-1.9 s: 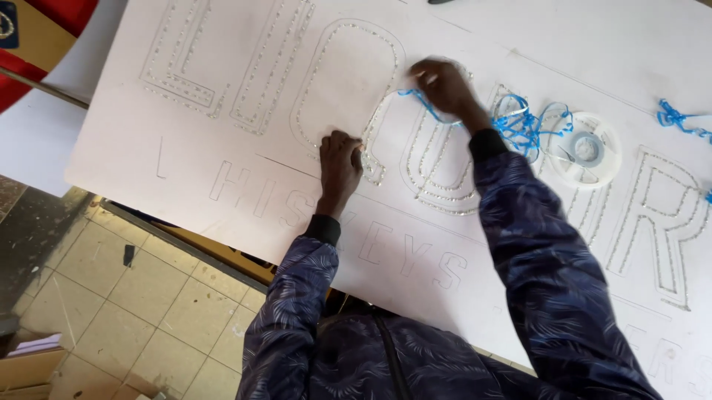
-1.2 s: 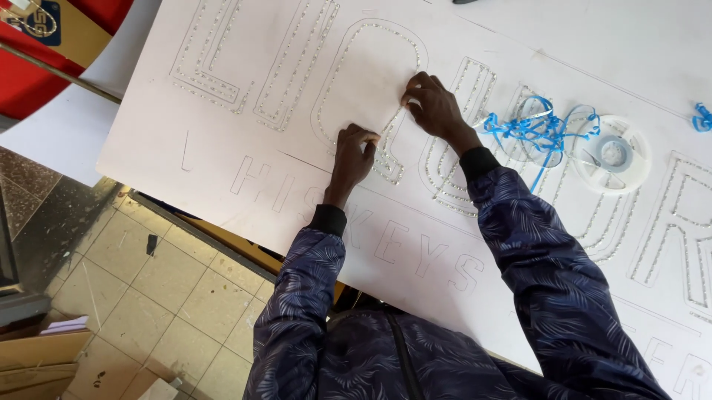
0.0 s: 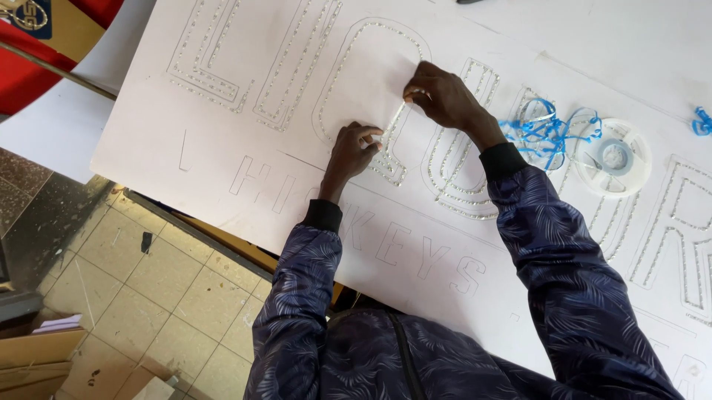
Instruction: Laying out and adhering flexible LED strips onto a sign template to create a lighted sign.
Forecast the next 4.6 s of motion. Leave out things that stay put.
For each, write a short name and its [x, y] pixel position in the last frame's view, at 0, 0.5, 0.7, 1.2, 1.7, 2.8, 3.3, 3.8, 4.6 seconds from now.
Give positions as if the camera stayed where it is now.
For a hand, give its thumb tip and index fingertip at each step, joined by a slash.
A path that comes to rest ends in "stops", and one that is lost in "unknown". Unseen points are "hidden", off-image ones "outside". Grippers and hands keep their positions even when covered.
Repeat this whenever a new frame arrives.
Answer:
white flexible LED strip: [395, 118] [380, 117] [377, 115] [370, 114] [363, 108] [347, 121] [348, 120] [372, 131] [393, 129]
tangled blue backing tape: [538, 132] [535, 136] [531, 134] [517, 130] stops
left hand: [380, 146]/[383, 137] [381, 149]/[377, 150] [376, 151]/[373, 145] [364, 133]/[366, 130] [359, 124]/[364, 118] [352, 126]/[351, 122] [355, 123]/[352, 119] [371, 147]/[371, 144] [384, 170]/[389, 166]
right hand: [409, 95]/[405, 96] [386, 92]/[381, 90] [387, 96]/[381, 94] [388, 112]/[383, 97] [381, 155]/[377, 148] [399, 145]/[385, 139] [377, 151]/[374, 144] [384, 150]/[384, 147] [390, 148]/[394, 146]

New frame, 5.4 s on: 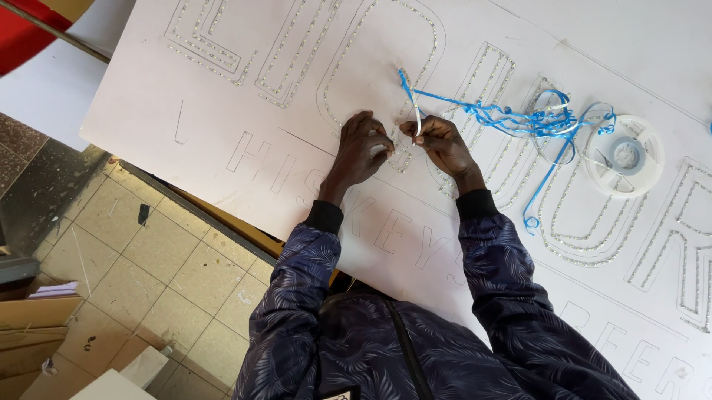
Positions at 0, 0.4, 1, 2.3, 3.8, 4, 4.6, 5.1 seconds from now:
white flexible LED strip: [417, 116] [411, 115] [414, 116] [393, 113] [382, 107] [381, 102] [378, 98] [371, 98]
left hand: [390, 152]/[391, 151] [389, 151]/[388, 150] [384, 150]/[391, 148] [389, 152]/[392, 152] [387, 157]/[392, 148] [384, 141]/[389, 131] [387, 104]/[392, 102] [383, 99]/[385, 102]
right hand: [415, 137]/[419, 135] [407, 124]/[412, 116] [409, 136]/[412, 130] [394, 127]/[394, 117] [383, 119]/[388, 115] [382, 112]/[387, 109] [396, 106]/[399, 96] [401, 147]/[388, 140]

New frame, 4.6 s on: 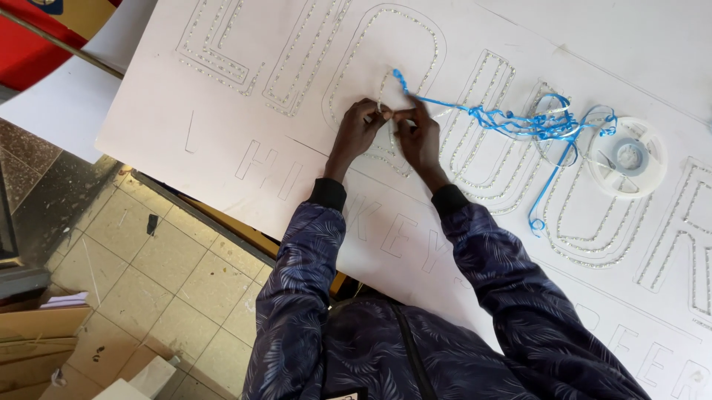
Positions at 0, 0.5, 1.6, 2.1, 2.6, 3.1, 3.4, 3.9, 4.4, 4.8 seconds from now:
white flexible LED strip: [382, 107] [375, 107] [372, 101] [366, 99] [362, 109] stops
left hand: [391, 112]/[395, 110] [386, 108]/[388, 110] [383, 112]/[378, 94] [372, 108]/[372, 95] [369, 117]/[370, 108] stops
right hand: [399, 115]/[402, 105] [405, 154]/[392, 148] [383, 132]/[388, 128] [390, 132]/[388, 131] [395, 135]/[389, 132] [386, 133]/[391, 134] [389, 132]/[390, 138] [391, 136]/[391, 134] [381, 139]/[394, 139] [388, 138]/[392, 137]

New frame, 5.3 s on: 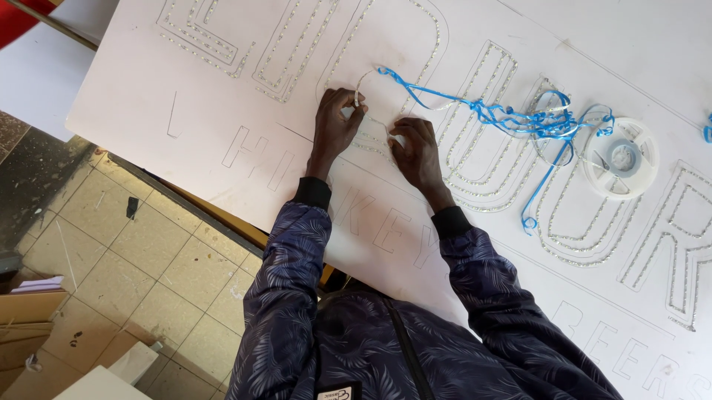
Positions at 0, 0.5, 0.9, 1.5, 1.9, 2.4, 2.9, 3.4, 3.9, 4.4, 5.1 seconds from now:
white flexible LED strip: [357, 99] [357, 99] [358, 99] [357, 99] [356, 97] [352, 97] [336, 97] [334, 97] [334, 94] [328, 91] [332, 81]
left hand: [364, 105]/[365, 101] [362, 105]/[365, 101] [362, 106]/[365, 102] [362, 105]/[365, 101] [363, 104]/[365, 101] [358, 100]/[357, 100] [343, 100]/[341, 101] [340, 100]/[337, 100] [339, 99]/[338, 97] [336, 95]/[330, 92] [337, 87]/[332, 90]
right hand: [389, 136]/[391, 131] [389, 137]/[388, 123] [392, 138]/[387, 130] [394, 134]/[388, 132] [390, 133]/[388, 129] [392, 134]/[385, 131] [391, 136]/[379, 125] [387, 138]/[364, 117] [376, 129]/[355, 113] [374, 124]/[349, 109] [362, 122]/[342, 106]

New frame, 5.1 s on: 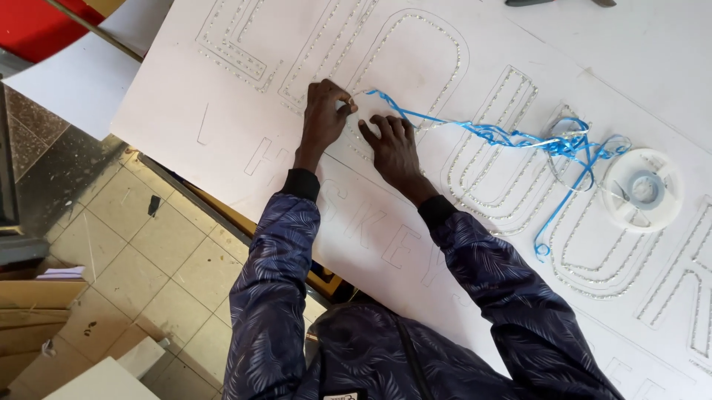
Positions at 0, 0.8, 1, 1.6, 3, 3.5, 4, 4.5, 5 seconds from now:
white flexible LED strip: [352, 100] [354, 96] [355, 93] [351, 93] [358, 97] [361, 96] [362, 97] [365, 97] [371, 86]
left hand: [357, 106]/[351, 108] [356, 101]/[353, 99] [353, 100]/[352, 100] [353, 95]/[353, 89] [357, 116]/[355, 113] stops
right hand: [379, 140]/[360, 124] [381, 137]/[354, 116] [381, 140]/[347, 117] [375, 150]/[356, 140] [365, 84]/[354, 82] [369, 83]/[359, 84] [377, 83]/[364, 85] [376, 82]/[367, 85] [380, 69]/[383, 67]

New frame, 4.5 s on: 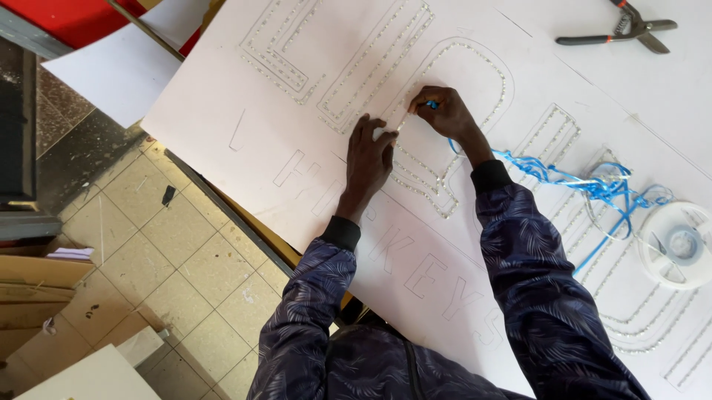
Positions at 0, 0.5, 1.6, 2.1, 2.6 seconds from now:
white flexible LED strip: [404, 120] [412, 111] [421, 100] [428, 92] [447, 83]
tangled blue backing tape: [578, 183] [583, 181] [587, 179] [585, 179] [598, 185]
left hand: [392, 140]/[396, 135] [396, 134]/[393, 137] [406, 121]/[388, 102] [426, 89]/[418, 69] [421, 88]/[407, 73]
right hand: [417, 107]/[407, 108] [423, 94]/[426, 92] [433, 83]/[434, 79] [432, 81]/[431, 74] [491, 89]/[494, 81]

